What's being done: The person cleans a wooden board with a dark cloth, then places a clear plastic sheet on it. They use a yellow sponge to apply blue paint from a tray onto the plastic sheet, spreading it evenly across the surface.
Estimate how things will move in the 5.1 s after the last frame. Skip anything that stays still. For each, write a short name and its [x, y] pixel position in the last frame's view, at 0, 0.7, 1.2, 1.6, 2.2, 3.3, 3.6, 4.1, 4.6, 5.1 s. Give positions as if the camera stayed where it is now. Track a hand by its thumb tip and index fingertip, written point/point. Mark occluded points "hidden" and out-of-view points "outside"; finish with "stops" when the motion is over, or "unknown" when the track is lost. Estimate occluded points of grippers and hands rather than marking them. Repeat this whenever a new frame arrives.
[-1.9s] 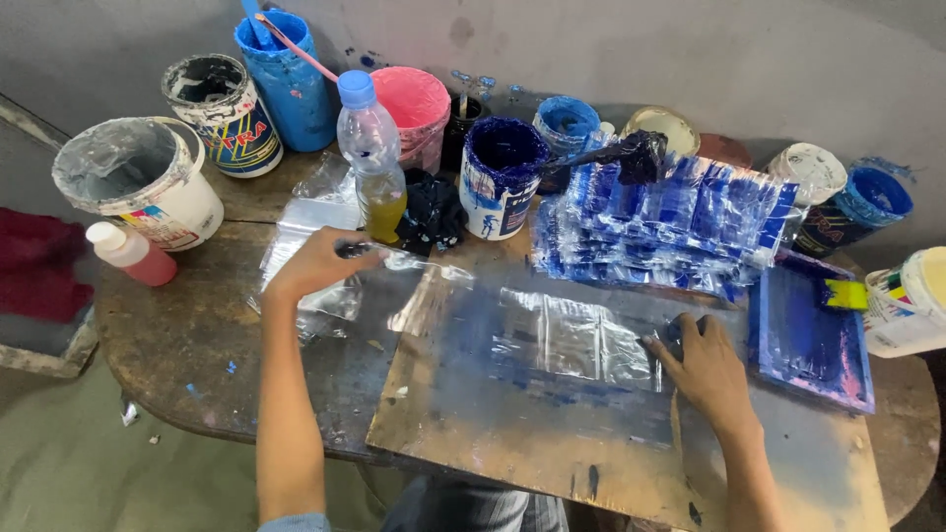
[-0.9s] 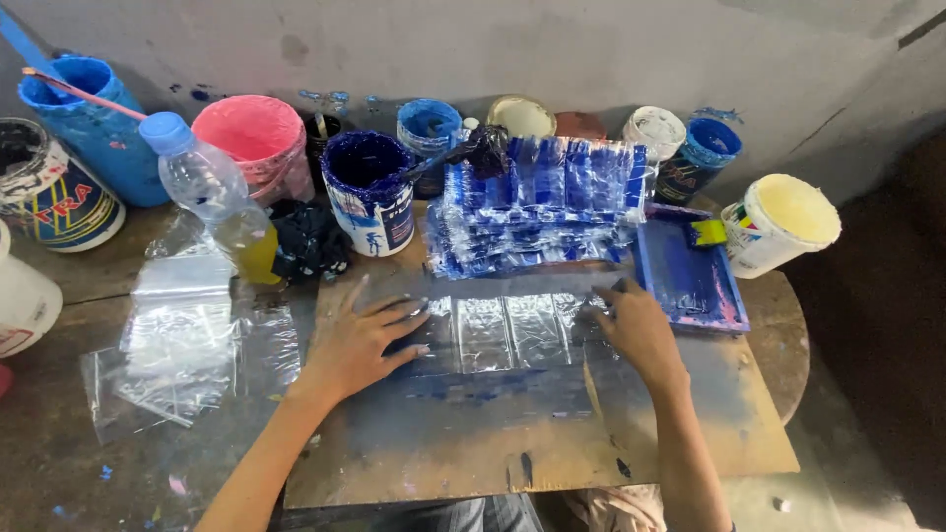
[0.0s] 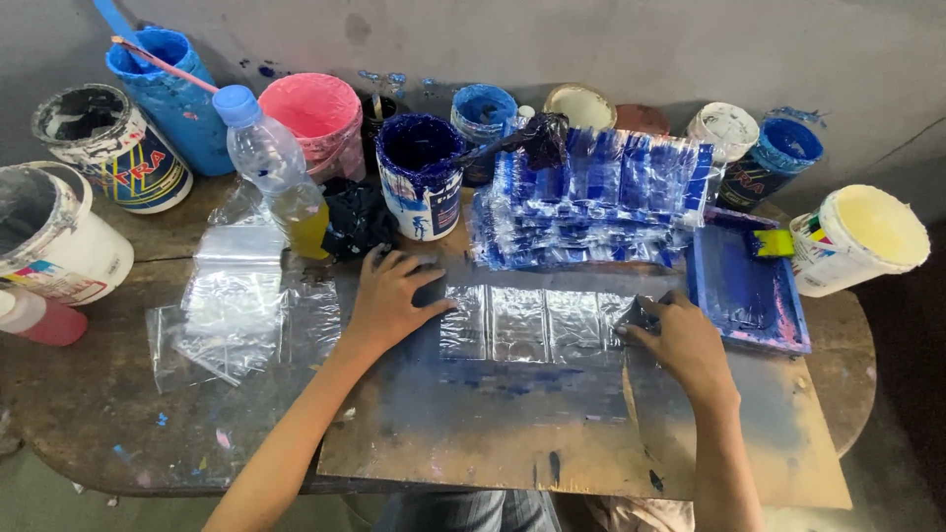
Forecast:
left hand: [448, 298]/[440, 278] [436, 273]/[436, 277] [433, 271]/[435, 271] [431, 275]/[433, 273] [413, 268]/[407, 272] [448, 306]/[442, 247] [450, 299]/[437, 242] [454, 311]/[426, 251] [453, 307]/[435, 243] [464, 312]/[444, 254]

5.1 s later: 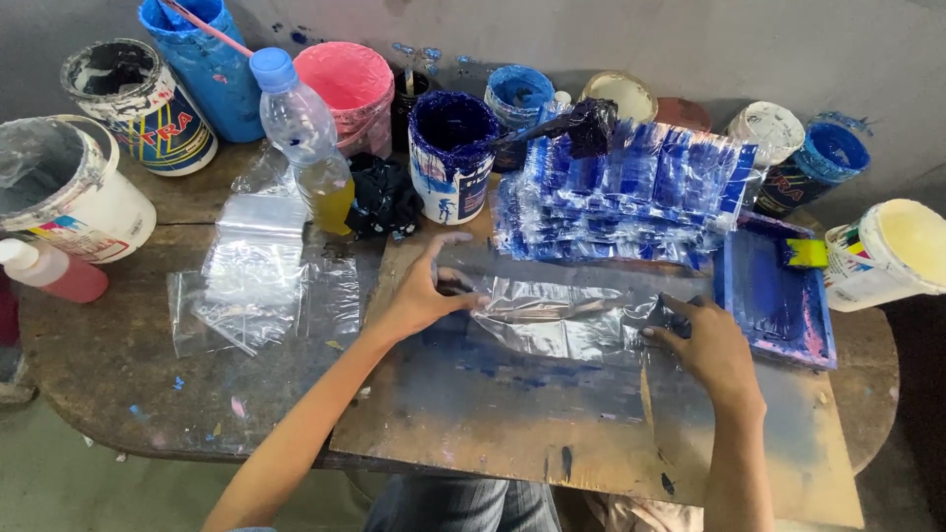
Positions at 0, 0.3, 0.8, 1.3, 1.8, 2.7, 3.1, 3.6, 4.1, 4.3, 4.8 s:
clear plastic sheet: [565, 318] [561, 314] [560, 314] [556, 298] [566, 309] [560, 321] [625, 337] [639, 349] [594, 344] stops
blue screen-printing frame tray: [774, 290] [774, 290] [774, 290] [774, 290] [774, 290] [774, 290] [774, 290] [780, 293] [781, 314] [759, 340] [534, 327]
yellow sponge squeegee: [806, 253] [806, 253] [806, 253] [806, 253] [806, 253] [806, 253] [806, 253] [806, 253] [823, 280] [803, 287] [566, 263]
left hand: [486, 299]/[469, 238] [479, 288]/[465, 248] [485, 287]/[477, 279] [465, 272]/[468, 236] [484, 315]/[491, 283] [480, 342]/[487, 301] [492, 341]/[499, 301] [488, 328]/[490, 292] [475, 299]/[474, 280] [462, 282]/[464, 267] [443, 256]/[446, 237]
right hand: [649, 330]/[661, 300] [650, 328]/[662, 301] [650, 327]/[662, 301] [650, 328]/[662, 302] [625, 319]/[659, 273] [613, 350]/[647, 287] [782, 297]/[788, 281] [832, 311]/[827, 270] [839, 339]/[836, 299] [814, 358]/[821, 307] [579, 332]/[575, 289]

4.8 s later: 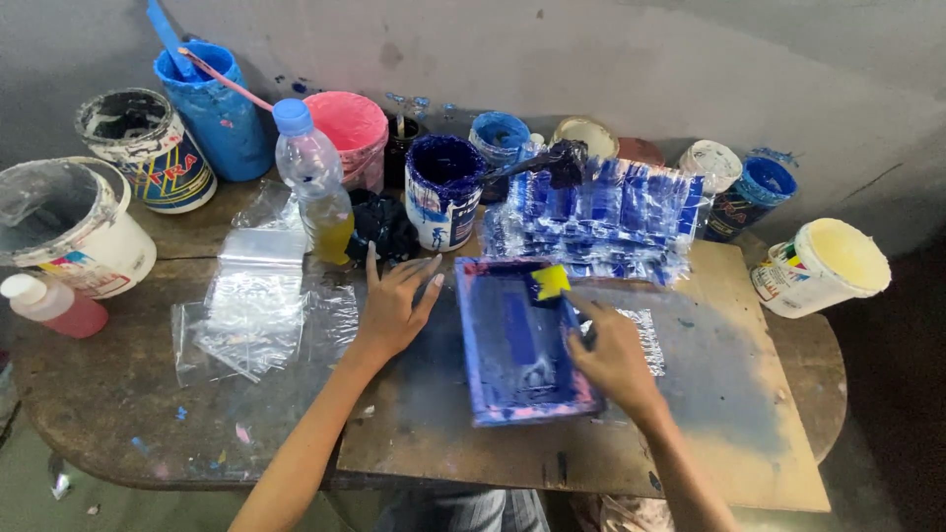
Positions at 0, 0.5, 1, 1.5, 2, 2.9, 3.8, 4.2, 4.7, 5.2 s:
blue screen-printing frame tray: [525, 340] [482, 333] [481, 337] stops
yellow sponge squeegee: [550, 281] [517, 282] [513, 287] [513, 287] [513, 287] [513, 287] [485, 270] [484, 273] [484, 291] [485, 320]
left hand: [441, 277]/[441, 261] [435, 273]/[430, 261] [432, 279]/[427, 264] [430, 281]/[426, 265] [429, 281]/[425, 267] [432, 277]/[419, 258] [433, 280]/[427, 263] stops
right hand: [566, 341]/[560, 303] [529, 341]/[524, 303] [528, 341]/[522, 302] [525, 343]/[521, 305] [525, 343]/[522, 306] [529, 300]/[531, 275] [500, 274]/[496, 264] [496, 274]/[494, 272] [501, 295]/[495, 291] [503, 328]/[496, 323]

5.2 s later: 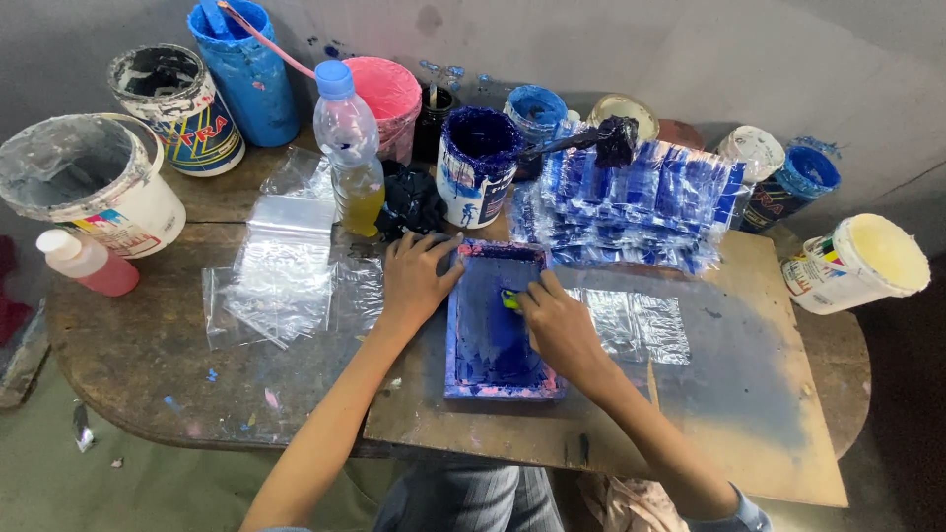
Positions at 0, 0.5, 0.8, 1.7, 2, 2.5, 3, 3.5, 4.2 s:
yellow sponge squeegee: [511, 300] [504, 329] [505, 323] [492, 266] [488, 291] [498, 338] [510, 305] [502, 263] [503, 334]
right hand: [530, 309]/[523, 303] [523, 341]/[515, 331] [527, 325]/[521, 318] [506, 269]/[501, 265] [506, 292]/[499, 290] [522, 340]/[511, 340] [527, 307]/[519, 305] [514, 265]/[512, 264] [528, 346]/[513, 339]

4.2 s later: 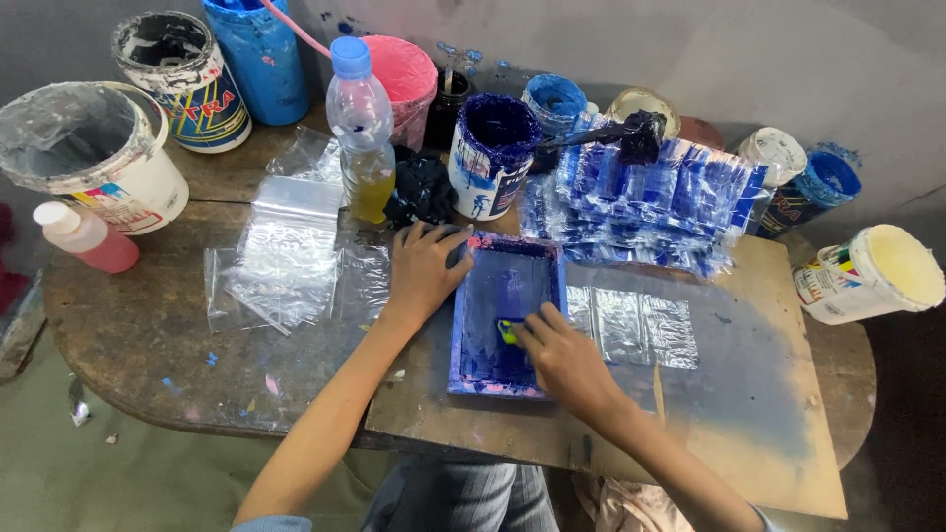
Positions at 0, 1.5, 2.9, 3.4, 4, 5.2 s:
yellow sponge squeegee: [510, 331] [553, 266] stops
left hand: [474, 250]/[470, 236] [482, 259]/[455, 268] [473, 265]/[457, 251] stops
right hand: [535, 344]/[520, 336] [565, 259]/[574, 249] [562, 294]/[582, 282] stops

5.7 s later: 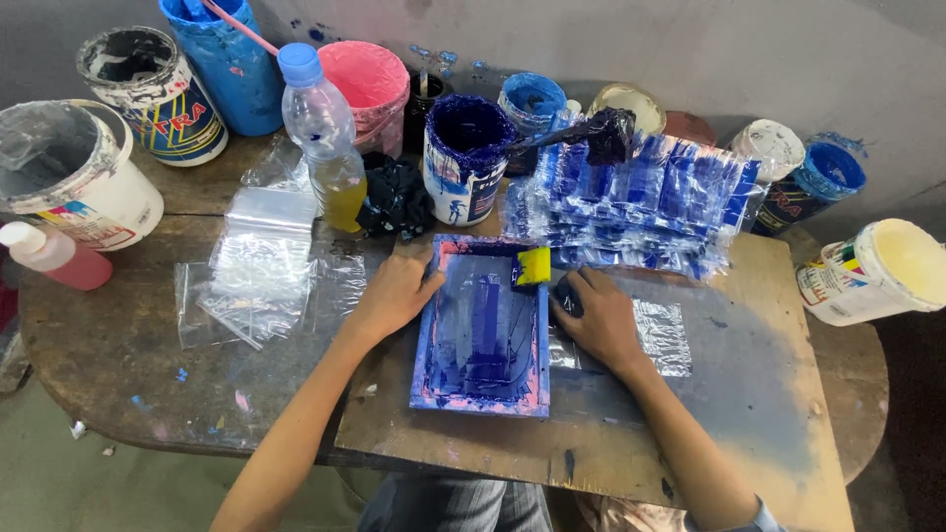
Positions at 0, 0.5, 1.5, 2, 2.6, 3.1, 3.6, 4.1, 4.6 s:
blue screen-printing frame tray: [482, 325] [480, 326] [414, 306] [432, 318] [518, 336] stops
yellow sponge squeegee: [532, 266] [532, 266] [475, 241] [496, 254] [566, 278] [562, 283] stops
left hand: [447, 271]/[434, 262] [446, 264]/[435, 253] [381, 247]/[371, 228] [398, 253]/[388, 245] [478, 277]/[460, 271] [480, 278]/[466, 266] [476, 282]/[462, 266] [476, 282]/[460, 266] [474, 266]/[456, 244]
right hand: [549, 303]/[565, 286] [548, 303]/[564, 286] [532, 331]/[526, 308] [542, 308]/[540, 280] [600, 274]/[580, 253] [588, 271]/[578, 253] [583, 276]/[578, 257] [579, 278]/[574, 258] [563, 290]/[576, 261]

